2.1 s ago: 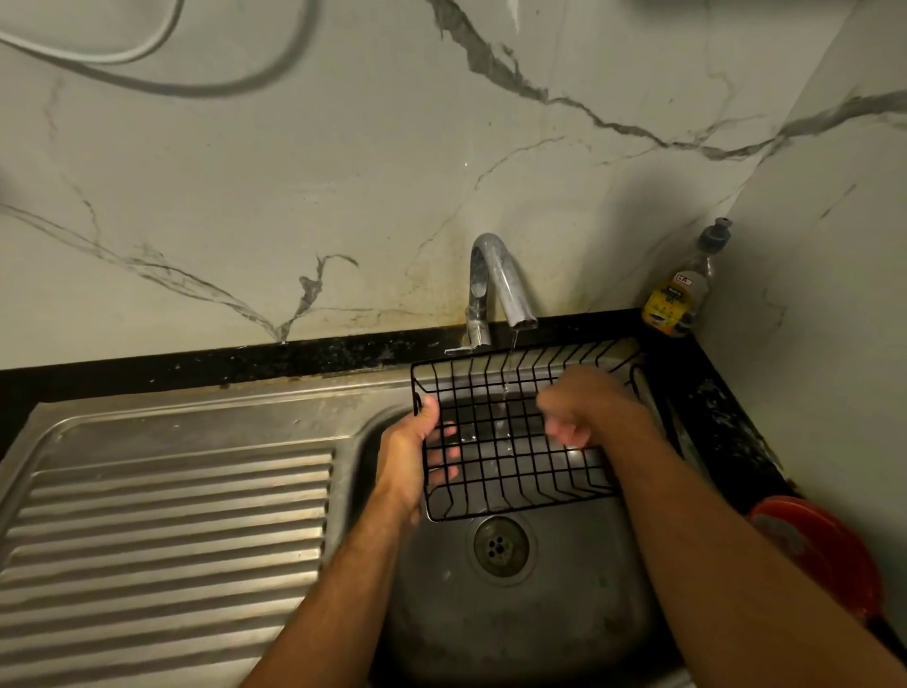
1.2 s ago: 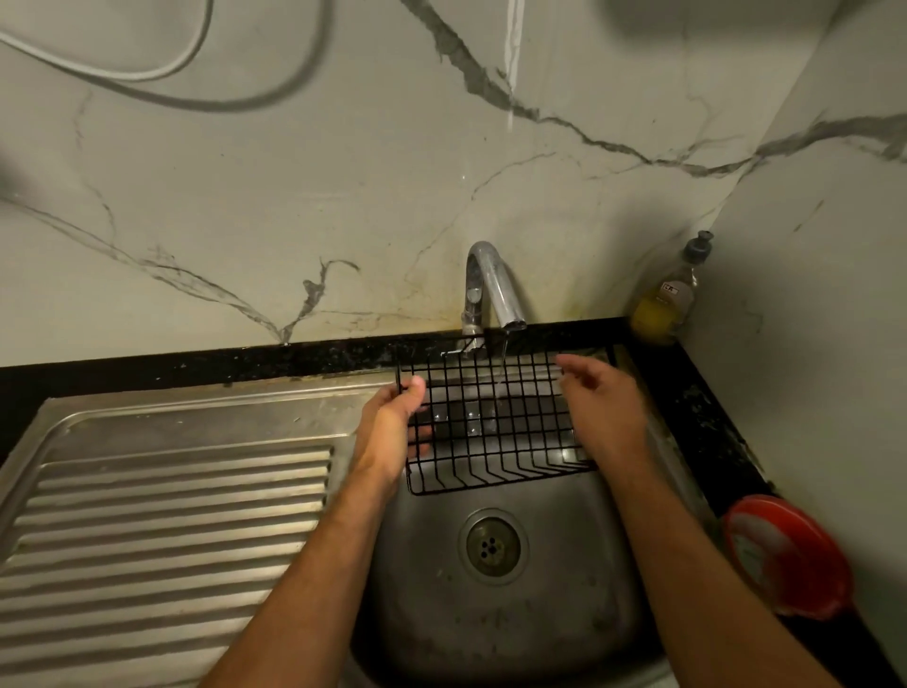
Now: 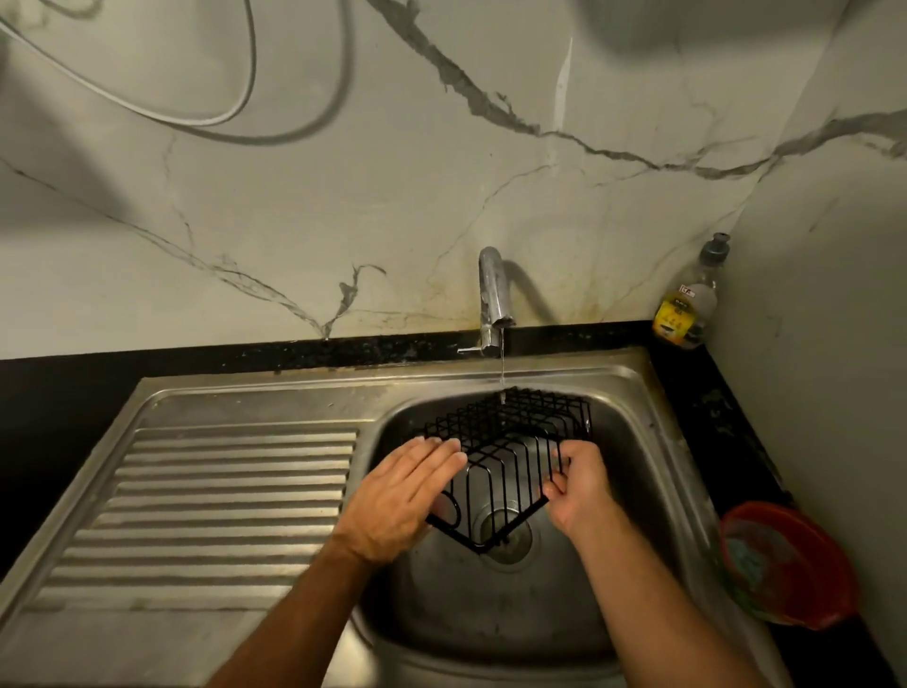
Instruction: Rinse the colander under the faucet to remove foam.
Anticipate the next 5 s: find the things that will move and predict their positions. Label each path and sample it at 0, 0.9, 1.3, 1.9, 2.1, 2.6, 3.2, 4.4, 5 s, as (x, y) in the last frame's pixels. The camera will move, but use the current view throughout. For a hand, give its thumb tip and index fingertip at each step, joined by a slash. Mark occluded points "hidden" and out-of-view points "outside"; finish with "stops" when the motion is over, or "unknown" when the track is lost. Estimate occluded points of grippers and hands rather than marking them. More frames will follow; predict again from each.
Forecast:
black wire basket colander: (503, 457) (493, 435) (518, 388) (549, 371) (524, 378) (459, 384) (515, 411) (543, 381) (558, 394)
left hand: (438, 506)/(460, 449) (447, 446)/(393, 390) (465, 387)/(419, 358) (505, 363)/(458, 332) (473, 377)/(434, 346) (402, 384)/(375, 366) (455, 383)/(454, 401) (454, 340)/(464, 382) (471, 334)/(483, 376)
right hand: (550, 465)/(557, 457) (523, 415)/(536, 424) (598, 389)/(597, 397) (636, 393)/(626, 390) (603, 387)/(595, 388) (546, 373)/(548, 373) (611, 397)/(601, 401) (653, 330)/(640, 391) (669, 357)/(642, 414)

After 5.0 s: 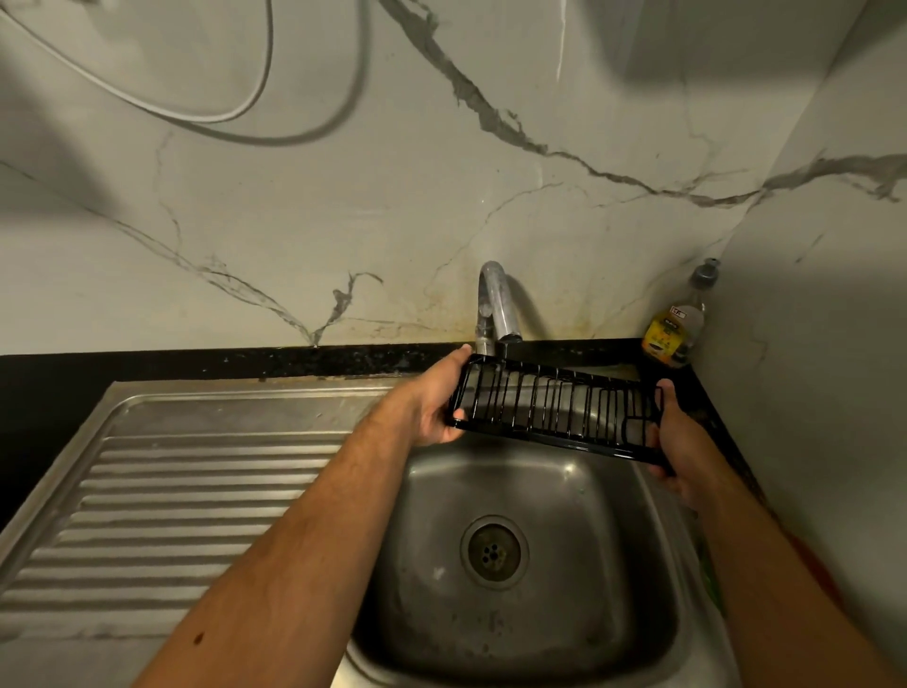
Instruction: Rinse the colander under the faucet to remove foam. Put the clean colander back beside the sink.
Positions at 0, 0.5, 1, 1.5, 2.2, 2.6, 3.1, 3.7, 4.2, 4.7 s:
black wire basket colander: (558, 410) (489, 419) (499, 437) (516, 448) (517, 468) (498, 489) (495, 488) (506, 496) (501, 491) (506, 509)
chrome faucet handle: (466, 362) (466, 362) (466, 362) (466, 362) (466, 362) (466, 362) (466, 362) (466, 361) (484, 352) (484, 352)
left hand: (473, 348)/(484, 391) (402, 386)/(413, 425) (406, 443)/(419, 444) (419, 486)/(430, 408) (414, 424)/(444, 441) (410, 480)/(432, 473) (417, 500)/(423, 461) (428, 503)/(420, 474) (424, 502)/(413, 466) (464, 515)/(448, 446)
right hand: (666, 377)/(639, 431) (589, 368)/(580, 406) (593, 420)/(581, 447) (620, 423)/(593, 421) (625, 416)/(596, 416) (597, 415)/(592, 440) (512, 362)/(494, 357) (480, 363)/(455, 368) (507, 370)/(503, 364) (529, 431)/(524, 463)

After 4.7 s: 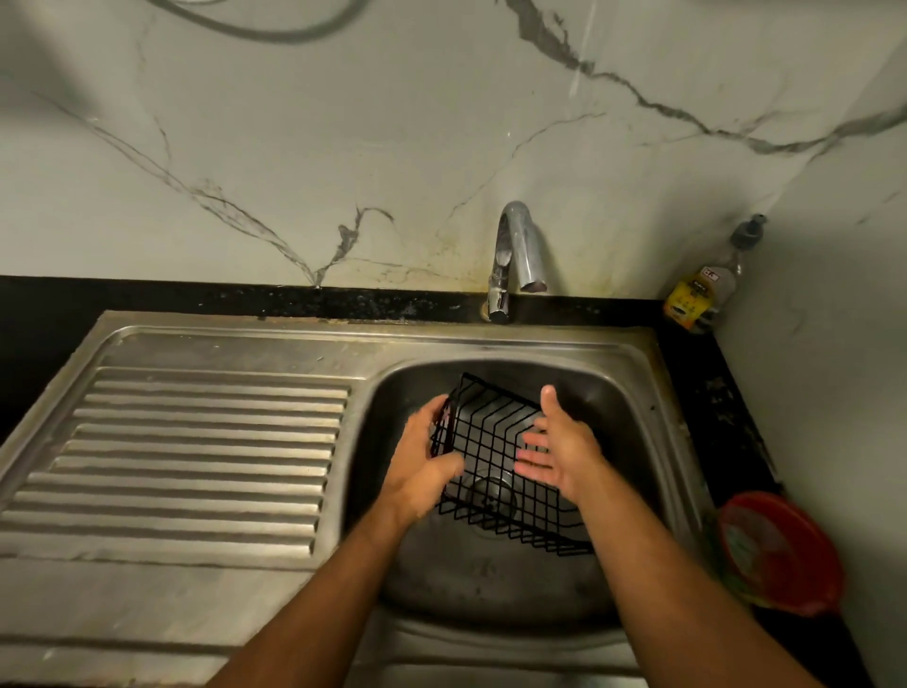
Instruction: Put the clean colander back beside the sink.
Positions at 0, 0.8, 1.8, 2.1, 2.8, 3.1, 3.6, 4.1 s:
black wire basket colander: (510, 465) (497, 482) (462, 493) (401, 494) (41, 478) outside (24, 459) (13, 461)
left hand: (467, 469)/(454, 399) (476, 567)/(547, 512) (427, 518)/(416, 446) (355, 538)/(363, 460) outside/(12, 435) outside outside/(5, 428) outside
right hand: (540, 389)/(530, 421) (523, 456)/(516, 490) (500, 506)/(528, 439) (446, 497)/(476, 422) (81, 483)/(146, 404) (35, 471)/(101, 394) (77, 467)/(104, 401) (31, 460)/(60, 398)

